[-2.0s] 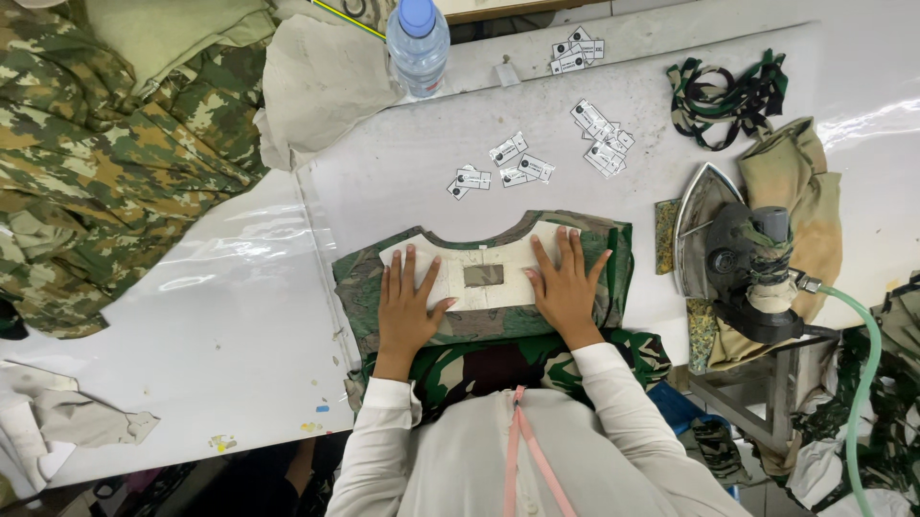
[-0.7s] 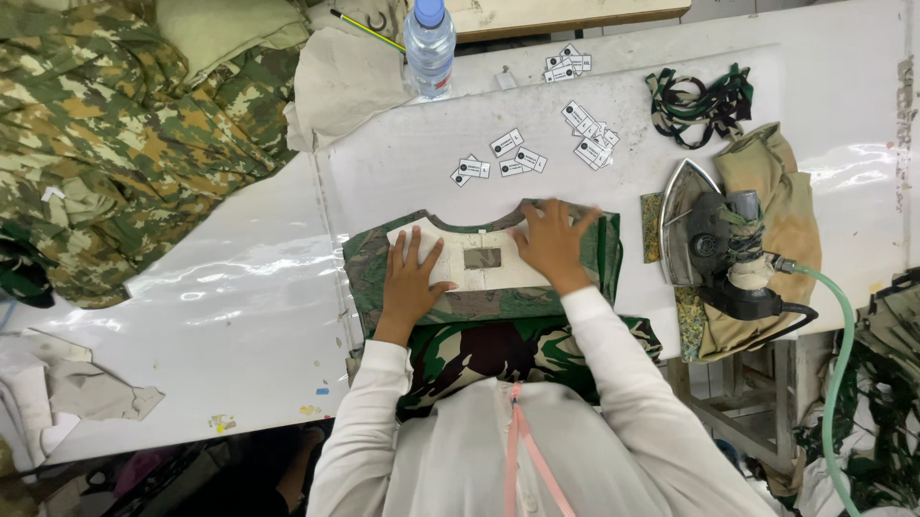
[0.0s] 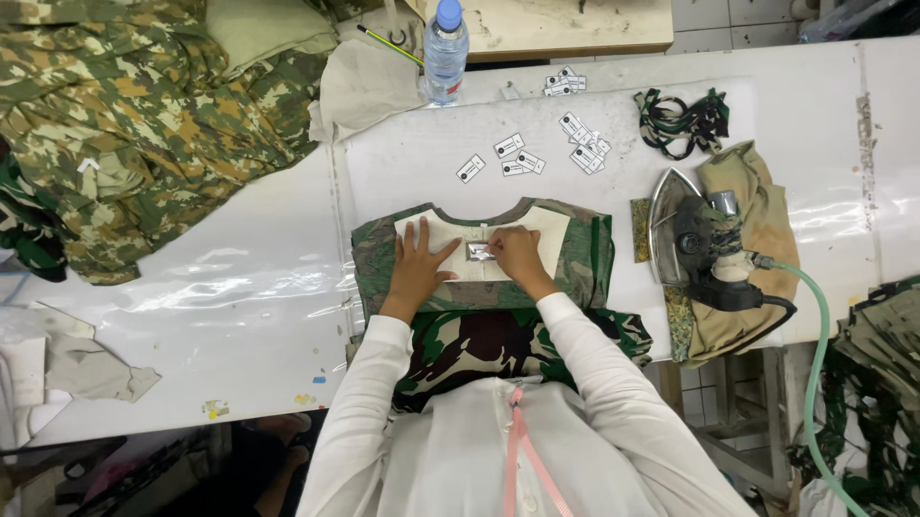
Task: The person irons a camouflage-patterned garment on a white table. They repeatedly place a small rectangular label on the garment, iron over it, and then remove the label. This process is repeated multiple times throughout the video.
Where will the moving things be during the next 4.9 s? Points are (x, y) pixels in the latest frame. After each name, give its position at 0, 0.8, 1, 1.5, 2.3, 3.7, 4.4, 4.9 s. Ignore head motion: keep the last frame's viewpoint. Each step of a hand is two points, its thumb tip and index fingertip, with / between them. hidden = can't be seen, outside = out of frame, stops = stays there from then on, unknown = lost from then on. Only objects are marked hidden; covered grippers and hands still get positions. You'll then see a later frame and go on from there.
steam iron with green hose: (701, 247) (695, 242) (646, 240) (515, 260) (611, 252) (708, 251) stops
cream cardboard neckline template: (482, 257) (482, 257) (482, 257) (482, 257) (460, 248) (408, 180) stops
camouflage shirt panel: (492, 348) (492, 348) (492, 348) (492, 348) (492, 348) (494, 352) (492, 301) (490, 262)
left hand: (455, 276)/(459, 237) (455, 278)/(469, 253) (455, 279)/(467, 254) (452, 279)/(464, 251) (399, 270)/(374, 249) (450, 392)/(448, 384) (387, 305)/(394, 293) (380, 258)/(368, 246)
right hand: (490, 248)/(489, 246) (705, 226)/(736, 207) (654, 235)/(675, 207) (495, 257)/(513, 230) (619, 222)/(643, 214) (592, 359)/(590, 362) (623, 282)/(610, 267) (586, 222)/(588, 217)

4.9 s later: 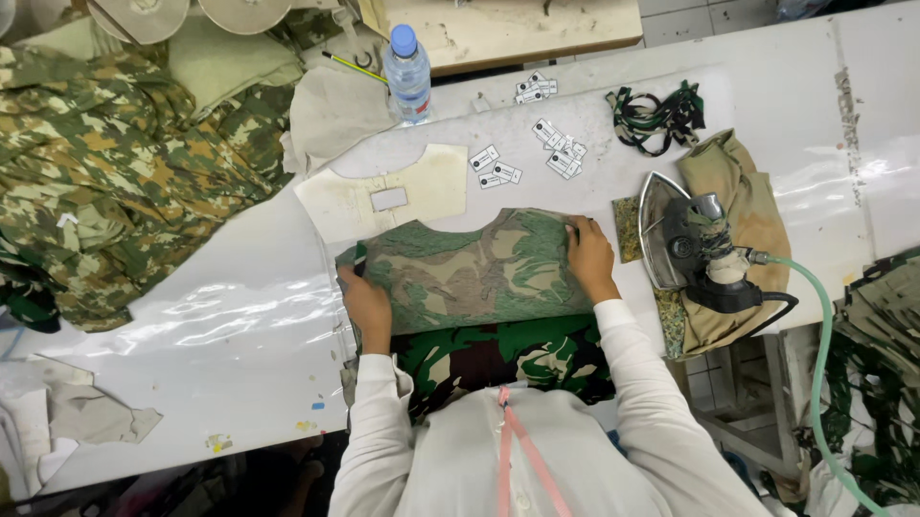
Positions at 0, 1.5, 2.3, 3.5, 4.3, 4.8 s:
cream cardboard neckline template: (388, 201) (404, 224) (469, 264) stops
camouflage shirt panel: (477, 276) (474, 303) stops
left hand: (365, 283)/(353, 272) (371, 240)/(363, 232) (441, 278)/(434, 247) (449, 285)/(433, 247) stops
right hand: (568, 228)/(570, 223) (490, 283)/(477, 262) (507, 256)/(507, 228) (507, 248)/(509, 228) stops

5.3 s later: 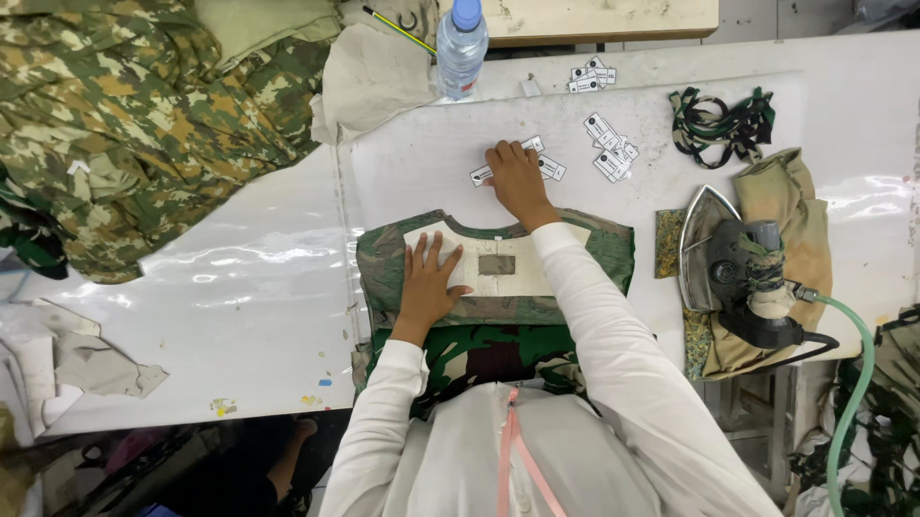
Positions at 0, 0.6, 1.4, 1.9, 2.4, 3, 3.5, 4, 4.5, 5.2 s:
steam iron with green hose: (736, 269) (736, 269) (736, 269) (736, 269) (736, 269) (730, 271) (605, 267) (535, 277) (554, 270) (590, 288)
cream cardboard neckline template: (496, 269) (496, 269) (496, 269) (496, 269) (496, 269) (496, 269) (496, 269) (496, 269) (477, 272) (378, 200)
small white label: hidden hidden hidden (487, 186) (493, 264) (495, 267) (496, 268) (485, 271) (497, 272) (497, 272)
right hand: (488, 178)/(490, 159) (484, 189)/(488, 171) (494, 187)/(495, 180) (497, 198)/(503, 192) (503, 261)/(506, 257) (728, 252)/(801, 227) (621, 279)/(638, 244) (519, 280)/(534, 254) (537, 260)/(560, 245) (572, 288)/(590, 271)

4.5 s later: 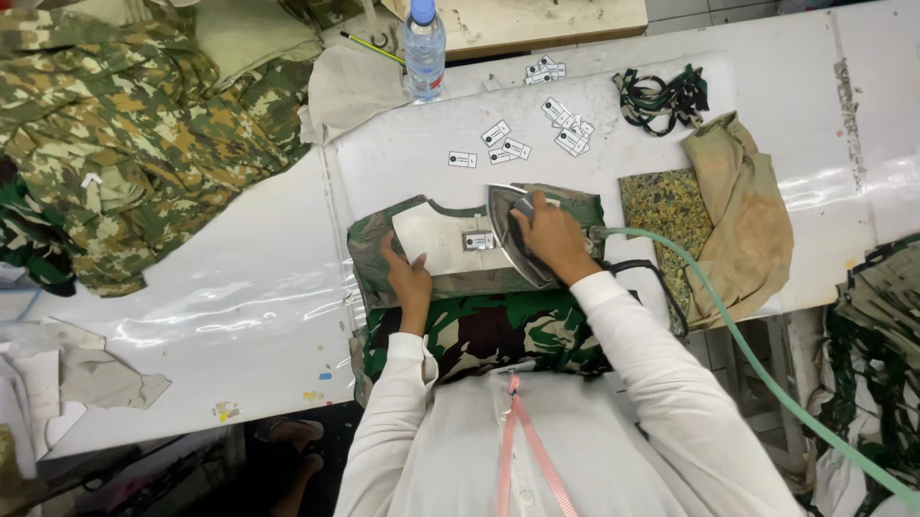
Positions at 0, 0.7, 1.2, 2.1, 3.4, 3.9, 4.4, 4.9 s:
steam iron with green hose: (532, 237) (568, 251) (693, 228) stops
cream cardboard neckline template: (460, 243) (365, 195) (372, 186) (372, 186) (372, 186) (372, 186) (372, 186) (365, 158)
camouflage shirt panel: (492, 333) (492, 333) (492, 333) (494, 332) (496, 256) (472, 228) stops
left hand: (419, 257)/(388, 236) (335, 243)/(315, 250) (445, 390)/(452, 365) (457, 375)/(446, 372) (399, 210)/(398, 211) (455, 238)/(454, 220) (395, 261)/(387, 241) (325, 185)/(320, 177)
right hand: (512, 218)/(531, 205) (548, 242)/(562, 227) (602, 296)/(615, 269) (565, 353)/(567, 354) (590, 204)/(581, 193) (525, 208)/(525, 186) (515, 217)/(517, 187) (532, 222)/(533, 193)

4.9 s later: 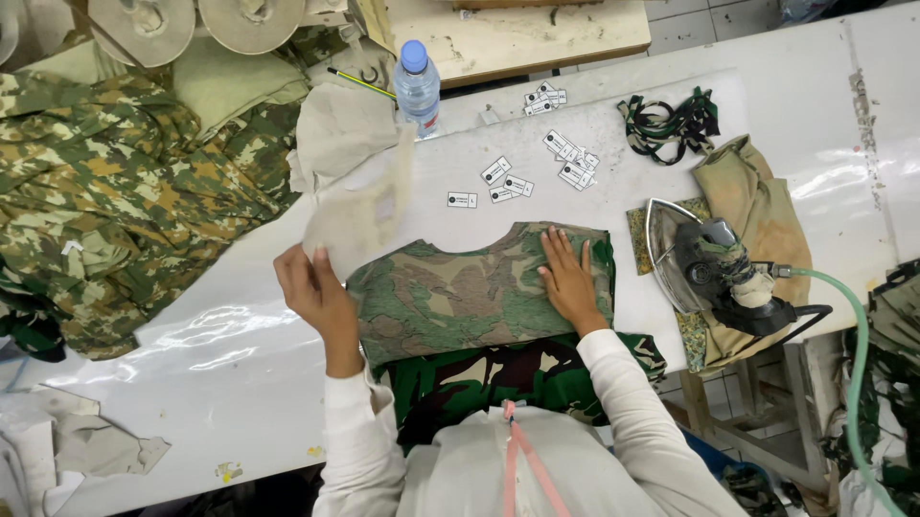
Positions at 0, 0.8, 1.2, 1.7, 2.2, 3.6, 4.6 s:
cream cardboard neckline template: (362, 215) (483, 284) stops
camouflage shirt panel: (482, 297) (482, 297) (482, 297) (482, 297) (487, 306) (486, 325) (486, 325)
left hand: (320, 250)/(315, 242) (453, 298)/(447, 267) (461, 301)/(448, 264) (458, 299)/(449, 265) (420, 255)/(412, 253) (464, 304)/(448, 267) (465, 310)/(450, 273)
right hand: (539, 266)/(539, 235) (525, 275)/(528, 246) (525, 272)/(530, 249) (521, 271)/(531, 249) (522, 271)/(532, 248) (522, 268)/(532, 246) (473, 202)/(480, 183)

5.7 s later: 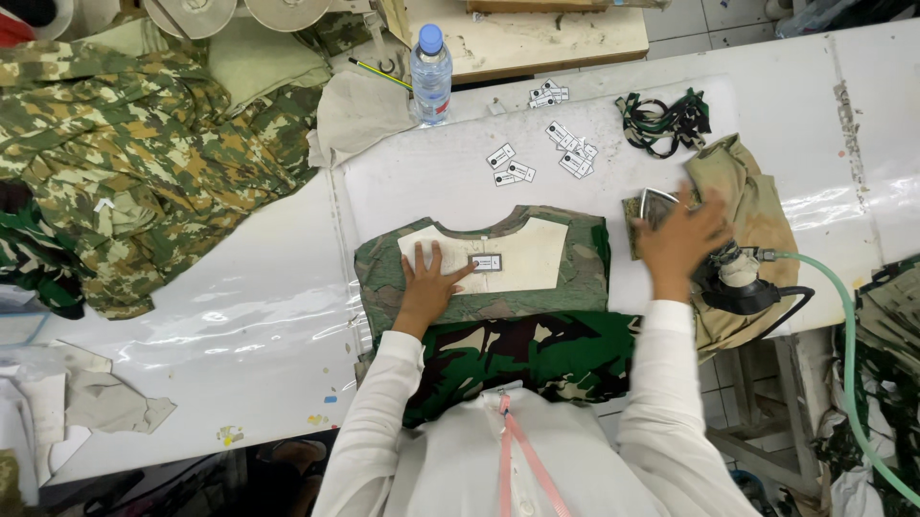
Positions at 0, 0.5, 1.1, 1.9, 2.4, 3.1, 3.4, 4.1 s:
steam iron with green hose: (699, 256) (557, 262) (476, 250) (694, 241) stops
cream cardboard neckline template: (486, 266) (486, 266) (441, 266) (407, 184) stops
camouflage shirt panel: (506, 355) (506, 355) (506, 355) (506, 355) (499, 351) (496, 355) (484, 353) (467, 371)
left hand: (462, 287)/(474, 263) (461, 288)/(473, 264) (411, 269)/(396, 264) (361, 234)/(337, 232) (453, 413)/(447, 386) (440, 404)/(438, 407) (440, 411)/(440, 413) (441, 415)/(433, 398)
right hand: (639, 222)/(686, 182) (558, 255)/(570, 232) (445, 231)/(462, 219) (669, 213)/(703, 174) (586, 358)/(587, 359) (545, 389)/(541, 378) (501, 393)/(502, 378) (467, 377)/(455, 378)

